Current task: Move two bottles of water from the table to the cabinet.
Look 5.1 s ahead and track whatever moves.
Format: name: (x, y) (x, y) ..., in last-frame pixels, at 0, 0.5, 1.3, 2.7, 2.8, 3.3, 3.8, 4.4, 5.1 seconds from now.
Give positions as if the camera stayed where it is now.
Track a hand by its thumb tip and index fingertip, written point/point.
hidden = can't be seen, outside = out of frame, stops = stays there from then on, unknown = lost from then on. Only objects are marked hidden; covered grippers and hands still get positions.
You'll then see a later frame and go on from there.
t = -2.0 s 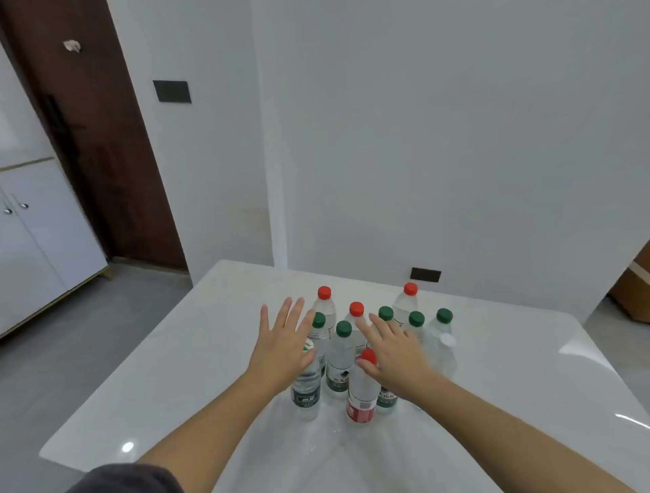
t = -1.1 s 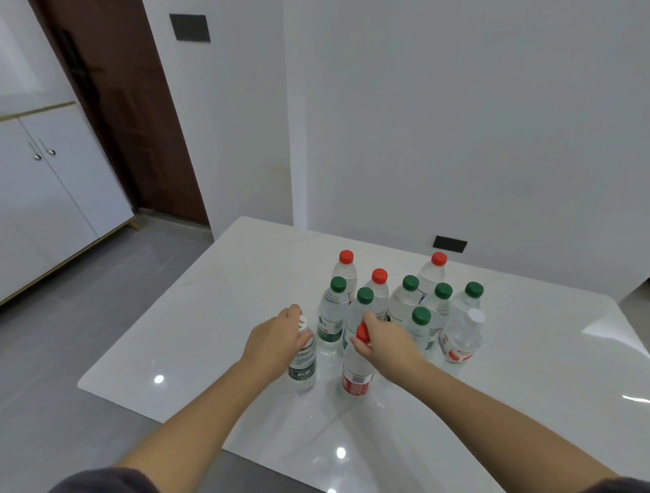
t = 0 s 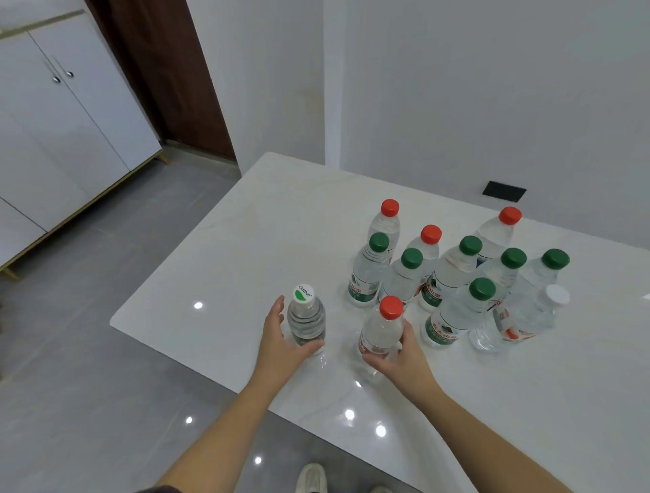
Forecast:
white-capped water bottle with green label: (307, 319) (304, 322) (261, 145) hidden hidden hidden outside outside outside
red-capped water bottle with red label: (381, 333) (381, 333) (382, 125) hidden hidden outside outside outside outside
left hand: (325, 344)/(287, 298) (329, 347)/(303, 325) (307, 228)/(268, 182) outside outside outside outside outside outside
right hand: (360, 356)/(386, 314) (356, 359)/(375, 331) (333, 218)/(368, 161) (101, 154)/(141, 54) (24, 155)/(71, 45) outside outside outside outside

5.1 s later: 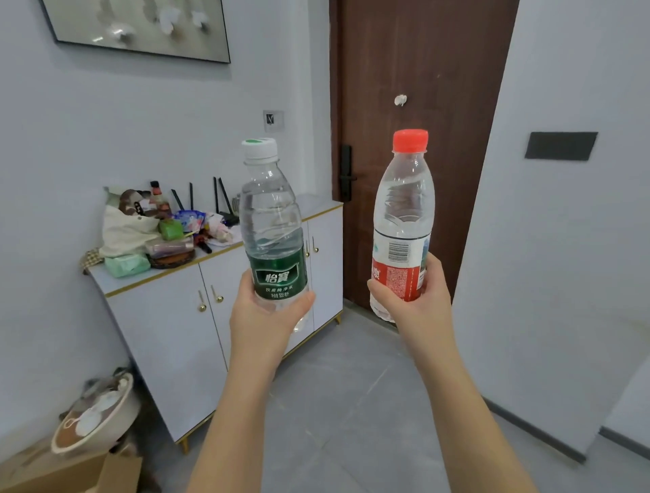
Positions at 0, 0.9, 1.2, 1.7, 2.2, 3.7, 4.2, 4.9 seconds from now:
white-capped water bottle with green label: (273, 234) (321, 168) (328, 161) (326, 148) (324, 151) (301, 175) (299, 182) (298, 181)
red-capped water bottle with red label: (402, 227) (381, 163) (378, 161) (362, 150) (354, 151) (318, 172) (314, 179) (310, 178)
left hand: (315, 293)/(285, 264) (344, 197)/(324, 186) (347, 188)/(329, 177) (340, 171)/(329, 161) (336, 170)/(324, 162) (308, 187)/(300, 184) (308, 195)/(299, 192) (306, 195)/(295, 193)
right hand: (371, 283)/(406, 247) (369, 194)/(384, 175) (367, 189)/(380, 172) (353, 172)/(364, 159) (347, 171)/(356, 160) (313, 187)/(317, 181) (311, 193)/(314, 187) (310, 194)/(313, 189)

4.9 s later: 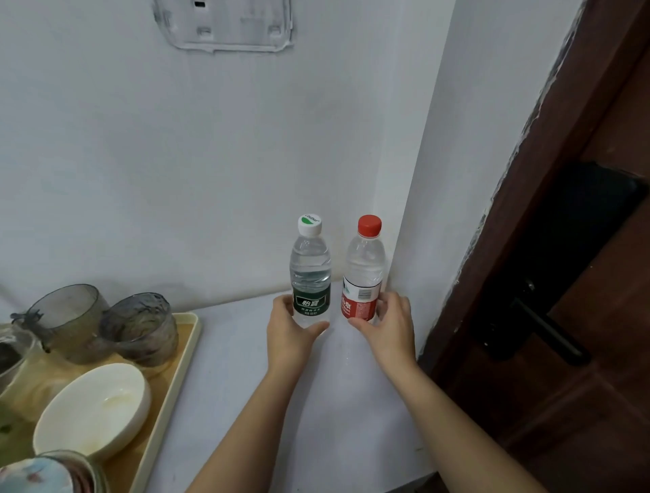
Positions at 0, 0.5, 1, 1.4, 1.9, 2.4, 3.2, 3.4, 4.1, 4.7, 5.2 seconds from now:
white-capped water bottle with green label: (311, 270) (326, 248) (327, 241) (327, 241) (326, 243) (326, 243) hidden hidden hidden hidden hidden
red-capped water bottle with red label: (364, 271) (362, 247) (362, 238) (361, 238) (361, 240) (361, 240) hidden hidden hidden hidden hidden
left hand: (327, 323)/(297, 298) (336, 295)/(311, 273) (335, 286)/(314, 270) (334, 286)/(315, 271) (325, 308)/(292, 284) (335, 418)/(282, 386) outside unknown
right hand: (348, 320)/(372, 299) (350, 292)/(370, 299) (351, 281)/(364, 280) (354, 281)/(367, 277) (352, 310)/(367, 291) (338, 397)/(337, 344) outside outside unknown

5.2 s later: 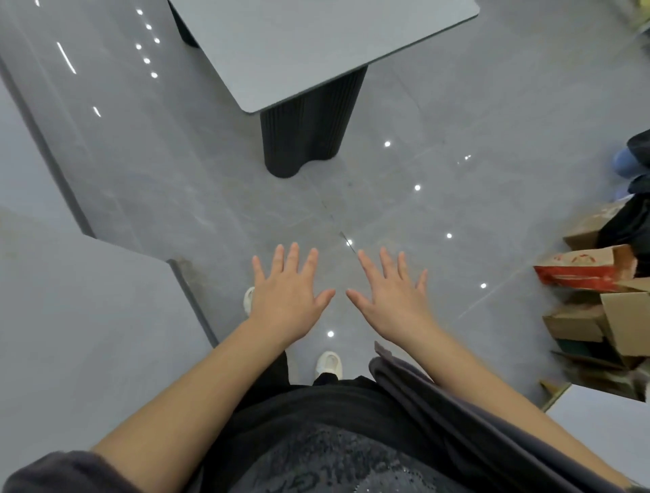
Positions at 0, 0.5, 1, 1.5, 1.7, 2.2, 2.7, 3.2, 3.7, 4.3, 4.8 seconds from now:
left hand: (332, 283)/(312, 241) (253, 163)/(241, 124) (212, 41)/(205, 12) outside outside outside outside outside outside outside outside
right hand: (347, 284)/(362, 245) (272, 163)/(295, 127) (232, 51)/(257, 32) outside outside outside outside outside outside outside outside

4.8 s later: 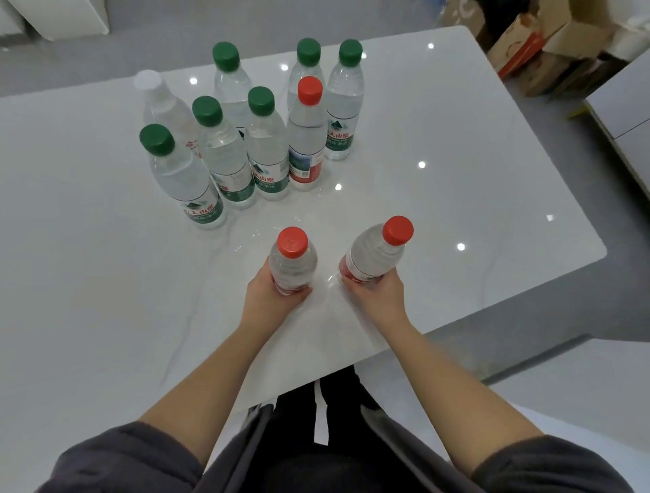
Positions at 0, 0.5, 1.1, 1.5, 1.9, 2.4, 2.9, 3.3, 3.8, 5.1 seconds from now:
red-capped water bottle with red label: (292, 263) (417, 293) outside outside hidden hidden hidden hidden hidden outside
red-capped water bottle with red label: (373, 252) (493, 318) outside hidden hidden hidden hidden hidden hidden outside
left hand: (310, 288)/(293, 271) (418, 326)/(412, 298) outside outside unknown
right hand: (341, 277)/(361, 257) (443, 329)/(467, 315) outside outside unknown

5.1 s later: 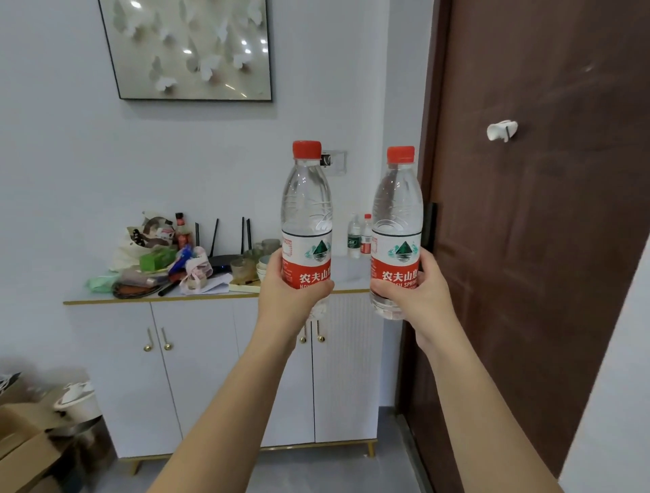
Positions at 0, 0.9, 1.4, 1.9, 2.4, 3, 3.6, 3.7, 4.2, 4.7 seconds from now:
red-capped water bottle with red label: (307, 229) (322, 199) (324, 201) (331, 228) (329, 244) (329, 249) (330, 242) stops
red-capped water bottle with red label: (396, 233) (364, 203) (355, 204) (354, 228) (351, 243) (350, 246) (344, 239) stops
left hand: (335, 283)/(304, 248) (335, 226)/(320, 211) (333, 222)/(322, 209) (339, 244)/(329, 236) (338, 257)/(328, 250) (336, 263)/(325, 254) (335, 256)/(327, 250) (334, 254)/(326, 248) stops
right hand: (370, 281)/(399, 242) (349, 227)/(365, 208) (342, 223)/(356, 208) (345, 243)/(356, 231) (343, 258)/(352, 246) (346, 262)/(353, 251) (343, 256)/(348, 252) stops

